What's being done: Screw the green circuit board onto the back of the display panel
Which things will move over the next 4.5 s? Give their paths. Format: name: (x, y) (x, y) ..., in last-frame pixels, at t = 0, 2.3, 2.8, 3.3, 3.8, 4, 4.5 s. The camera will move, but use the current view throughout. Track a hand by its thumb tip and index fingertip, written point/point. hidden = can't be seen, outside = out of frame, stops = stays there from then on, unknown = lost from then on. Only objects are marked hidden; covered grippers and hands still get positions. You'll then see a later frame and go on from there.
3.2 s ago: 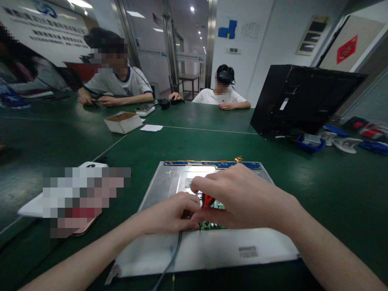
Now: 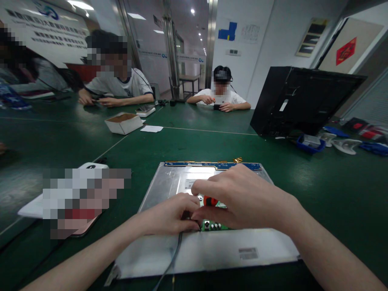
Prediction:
right hand: (200, 213)/(206, 207) (205, 219)/(204, 210) (207, 214)/(201, 207) (205, 211)/(206, 207) (196, 220)/(207, 209) (205, 212)/(205, 209) (199, 212)/(207, 208)

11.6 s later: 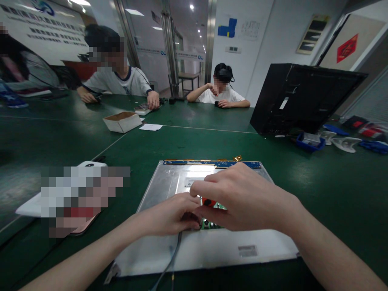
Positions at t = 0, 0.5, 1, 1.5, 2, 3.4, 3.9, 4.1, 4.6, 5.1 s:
orange and black screwdriver: (207, 202) (207, 201) (205, 202) (205, 203) (205, 202) (206, 200) (205, 201) (205, 201) (207, 200) (216, 192)
right hand: (202, 207)/(207, 208) (202, 212)/(206, 207) (202, 209)/(204, 208) (201, 209)/(203, 205) (204, 213)/(201, 207) (201, 207)/(203, 203) (200, 209)/(202, 204) (203, 210)/(198, 203) (201, 209)/(204, 204) (210, 199)/(209, 189)

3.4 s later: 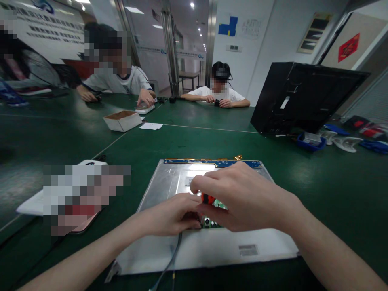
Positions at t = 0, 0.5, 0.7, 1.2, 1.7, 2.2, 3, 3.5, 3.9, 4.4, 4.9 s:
orange and black screwdriver: (207, 199) (206, 200) (205, 201) (207, 199) (217, 192) (243, 162) (245, 168) (248, 168) (247, 168) (246, 171) (246, 172)
left hand: (198, 224)/(200, 228) (197, 224)/(199, 229) (197, 224)/(199, 230) (198, 225)/(198, 230) (199, 230)/(201, 227) (196, 183)/(191, 189) (199, 176)/(200, 181) (229, 183)/(231, 187) (238, 194)/(240, 197) (239, 197)/(238, 196) (238, 192)/(238, 194)
right hand: (201, 206)/(203, 202) (201, 208)/(202, 203) (203, 209)/(199, 202) (202, 208)/(204, 203) (211, 198)/(209, 189) (249, 167)/(255, 162) (249, 172)/(247, 171) (252, 172)/(250, 170) (251, 173)/(249, 171) stops

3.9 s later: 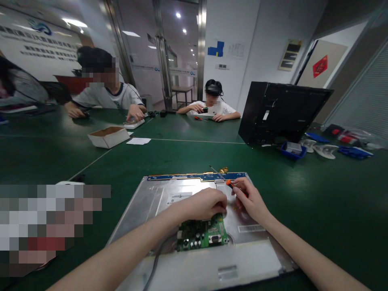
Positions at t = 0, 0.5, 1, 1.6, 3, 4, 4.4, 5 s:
orange and black screwdriver: (229, 183) (228, 185) (229, 186) (230, 185) (237, 186) (229, 189) stops
right hand: (233, 188)/(232, 185) (233, 190)/(231, 188) (232, 190)/(232, 188) (233, 190)/(235, 187) (240, 186)/(251, 165) (230, 190)/(234, 172) stops

